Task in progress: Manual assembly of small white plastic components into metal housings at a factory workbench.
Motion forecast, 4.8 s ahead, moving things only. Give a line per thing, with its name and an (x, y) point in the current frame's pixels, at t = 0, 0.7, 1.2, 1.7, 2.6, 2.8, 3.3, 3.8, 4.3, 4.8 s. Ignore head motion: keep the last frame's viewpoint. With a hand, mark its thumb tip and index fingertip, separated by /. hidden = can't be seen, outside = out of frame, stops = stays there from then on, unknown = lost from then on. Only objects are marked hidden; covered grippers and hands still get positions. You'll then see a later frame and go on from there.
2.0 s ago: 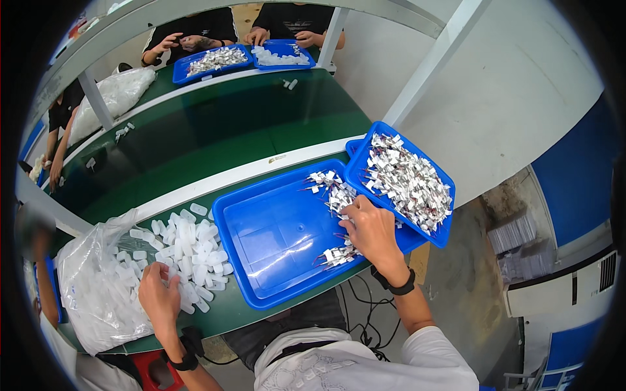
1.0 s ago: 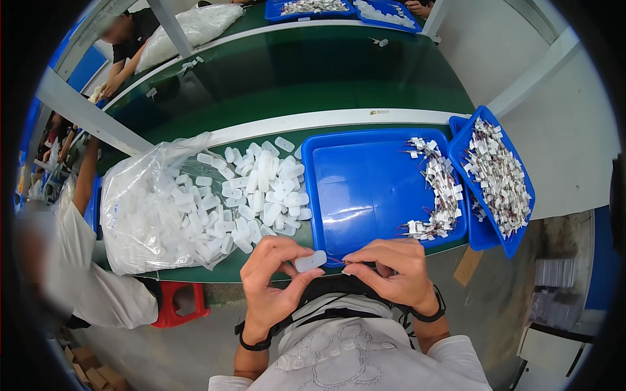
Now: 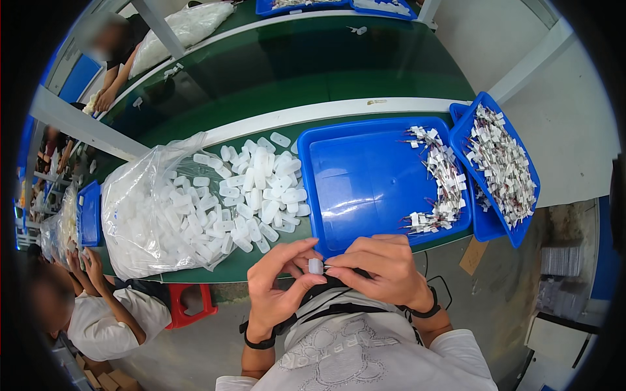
translucent white plastic cap: (315, 266) (320, 262) (313, 269) (310, 250) (205, 117) stops
small white wired component: (333, 267) (334, 262) (324, 269) (326, 254) (199, 123) stops
translucent white plastic cap: hidden hidden hidden hidden hidden (231, 211) (244, 225) (273, 251) (280, 252) (288, 252)
small white wired component: hidden hidden hidden hidden hidden (451, 204) (439, 199) (377, 230) (336, 257) (322, 262)
left hand: (324, 273)/(315, 242) (330, 272)/(322, 248) (323, 275)/(310, 261) (306, 256)/(301, 241) (231, 220)/(234, 206) (230, 218)/(228, 204) (245, 221)/(244, 211) (268, 251)/(279, 221) (275, 255)/(281, 226) (288, 260)/(286, 239)
right hand: (335, 271)/(335, 262) (338, 266)/(336, 259) (334, 271)/(334, 270) (350, 265)/(348, 247) (441, 223)/(443, 211) (446, 205)/(450, 200) (431, 203)/(436, 198) (384, 225)/(381, 220) (339, 258)/(333, 243) (327, 266)/(326, 259)

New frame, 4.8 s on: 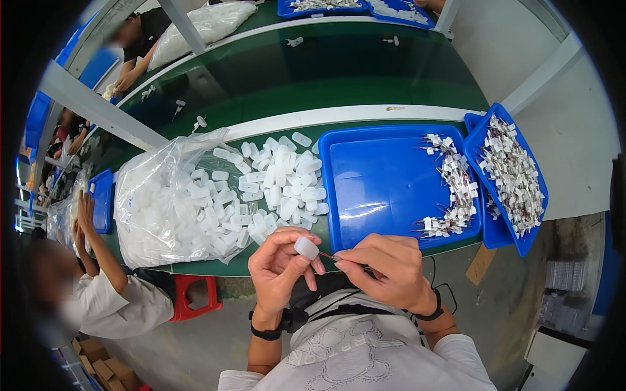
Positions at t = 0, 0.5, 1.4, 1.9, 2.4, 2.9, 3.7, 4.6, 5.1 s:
translucent white plastic cap: (306, 248) (325, 261) (329, 264) (337, 262) (176, 133) stops
small white wired component: (339, 259) (343, 261) (340, 265) (346, 262) (211, 127) (211, 127) (211, 127) hidden hidden
translucent white plastic cap: hidden hidden hidden hidden hidden hidden (275, 235) (272, 241) (307, 254)
small white wired component: hidden hidden hidden hidden hidden hidden (420, 144) (420, 201) (343, 267)
left hand: (306, 256)/(305, 236) (328, 268)/(325, 248) (329, 267)/(323, 254) (338, 267)/(331, 257) (238, 191)/(221, 175) (247, 225)/(247, 212) (271, 243)/(268, 226) (264, 239)/(273, 214) (307, 261)/(306, 239)
right hand: (343, 263)/(344, 256) (341, 268)/(342, 256) (347, 267)/(345, 263) (355, 267)/(350, 263) (410, 255)/(412, 233) (452, 220)/(454, 212) (423, 147)/(423, 140) (429, 200)/(420, 196) (349, 272)/(347, 260)

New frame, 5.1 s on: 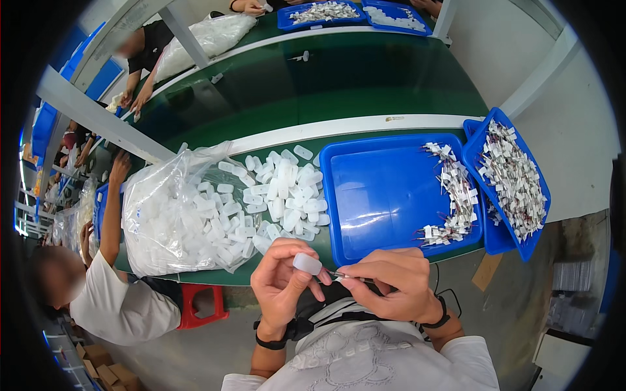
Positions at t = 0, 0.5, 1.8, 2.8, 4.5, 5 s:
translucent white plastic cap: (307, 264) (305, 261) (311, 261) (317, 262) (331, 269) (342, 273)
small white wired component: (341, 276) (332, 272) (339, 264) (343, 262) (346, 267) (354, 273)
left hand: (307, 270)/(307, 249) (304, 270)/(304, 249) (315, 272)/(314, 250) (319, 272)/(314, 252) (332, 280)/(321, 263) (343, 283)/(332, 267)
right hand: (347, 280)/(345, 269) (346, 276)/(342, 271) (351, 271)/(348, 263) (351, 271)/(350, 262) (346, 275)/(344, 274) (357, 276)/(358, 279)

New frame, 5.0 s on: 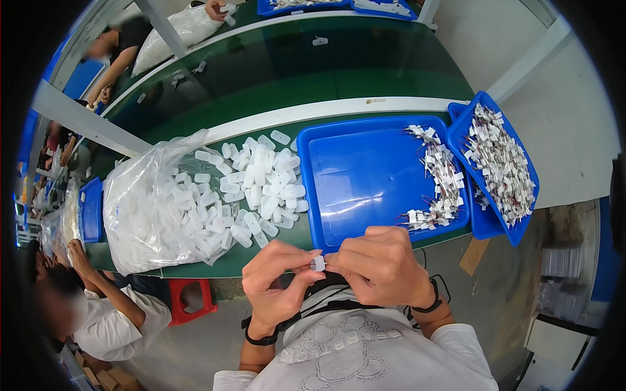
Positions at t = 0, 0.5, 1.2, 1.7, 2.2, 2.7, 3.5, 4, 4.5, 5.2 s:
translucent white plastic cap: (318, 263) (311, 256) (203, 98) stops
small white wired component: (328, 264) (323, 263) (204, 91) stops
translucent white plastic cap: hidden hidden hidden (255, 207) (254, 230) (290, 256) (298, 245) (306, 250) (304, 254) (307, 262)
small white wired component: hidden hidden hidden (415, 203) (412, 195) (326, 260) (340, 244) (342, 262) (341, 267) (327, 269)
left hand: (325, 271)/(312, 255) (316, 262)/(308, 247) (239, 184)/(235, 170) (252, 217)/(255, 192) (247, 236)/(250, 208) (284, 266)/(284, 233) (299, 254)/(293, 228) (303, 258)/(299, 240) (303, 258)/(293, 240) (315, 267)/(306, 244)
right hand: (339, 263)/(341, 267) (344, 259)/(343, 240) (426, 206)/(427, 198) (418, 208)/(418, 202) (414, 201)/(418, 195) (325, 266)/(327, 255) (340, 248)/(341, 237) (339, 251)/(343, 251) (339, 256)/(342, 257) (327, 264)/(330, 258)

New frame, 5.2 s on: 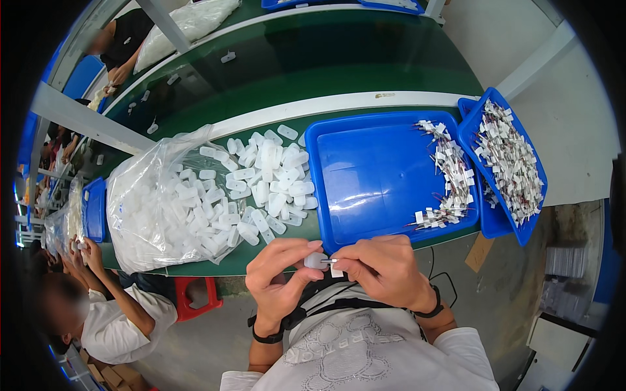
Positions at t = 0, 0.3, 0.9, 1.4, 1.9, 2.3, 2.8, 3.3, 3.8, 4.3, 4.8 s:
translucent white plastic cap: (316, 261) (314, 262) (342, 272) (318, 269) (316, 268) (325, 264) (245, 94) stops
small white wired component: (335, 268) (333, 266) (355, 268) (332, 269) (330, 269) (339, 266) (247, 90) stops
translucent white plastic cap: hidden hidden hidden hidden hidden hidden hidden hidden (251, 232) (253, 237) (309, 267)
small white wired component: hidden hidden hidden hidden hidden hidden hidden hidden (436, 152) (432, 154) (361, 242)
left hand: (325, 267)/(315, 243) (325, 270)/(314, 245) (349, 281)/(342, 257) (338, 282)/(318, 257) (331, 277)/(315, 253) (334, 273)/(324, 251) (252, 206)/(237, 191) (256, 231)/(249, 209) (258, 240)/(252, 221) (261, 248)/(251, 232) (310, 274)/(308, 246)
right hand: (337, 264)/(340, 258) (338, 265)/(339, 259) (348, 261)/(353, 260) (348, 268)/(342, 263) (347, 275)/(347, 270) (352, 274)/(351, 259) (421, 249)/(419, 230) (448, 215)/(448, 208) (431, 158)/(443, 152) (429, 161)/(435, 157) (370, 234)/(361, 222)

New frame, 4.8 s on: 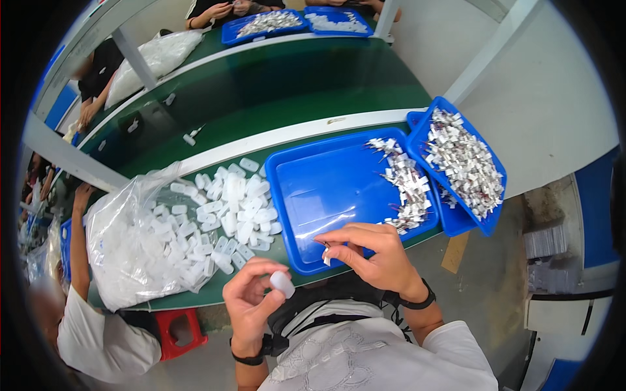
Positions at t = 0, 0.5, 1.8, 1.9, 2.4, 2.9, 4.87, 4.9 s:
translucent white plastic cap: (282, 284) (276, 276) (294, 278) (297, 279) (296, 290) (298, 281) hidden hidden
small white wired component: (327, 255) (310, 280) (305, 279) (310, 277) (305, 287) (310, 280) hidden hidden
left hand: (283, 290)/(279, 266) (272, 283)/(266, 259) (300, 285)/(288, 262) (302, 286)/(289, 265) (303, 293)/(286, 276) (313, 297)/(297, 266) (217, 207)/(200, 192) (221, 209)/(208, 194)
right hand: (333, 247)/(324, 237) (315, 282)/(311, 271) (310, 280)/(306, 271) (310, 279)/(306, 271) (308, 284)/(307, 278) (313, 279)/(313, 273) (373, 256)/(372, 234) (375, 256)/(374, 235)

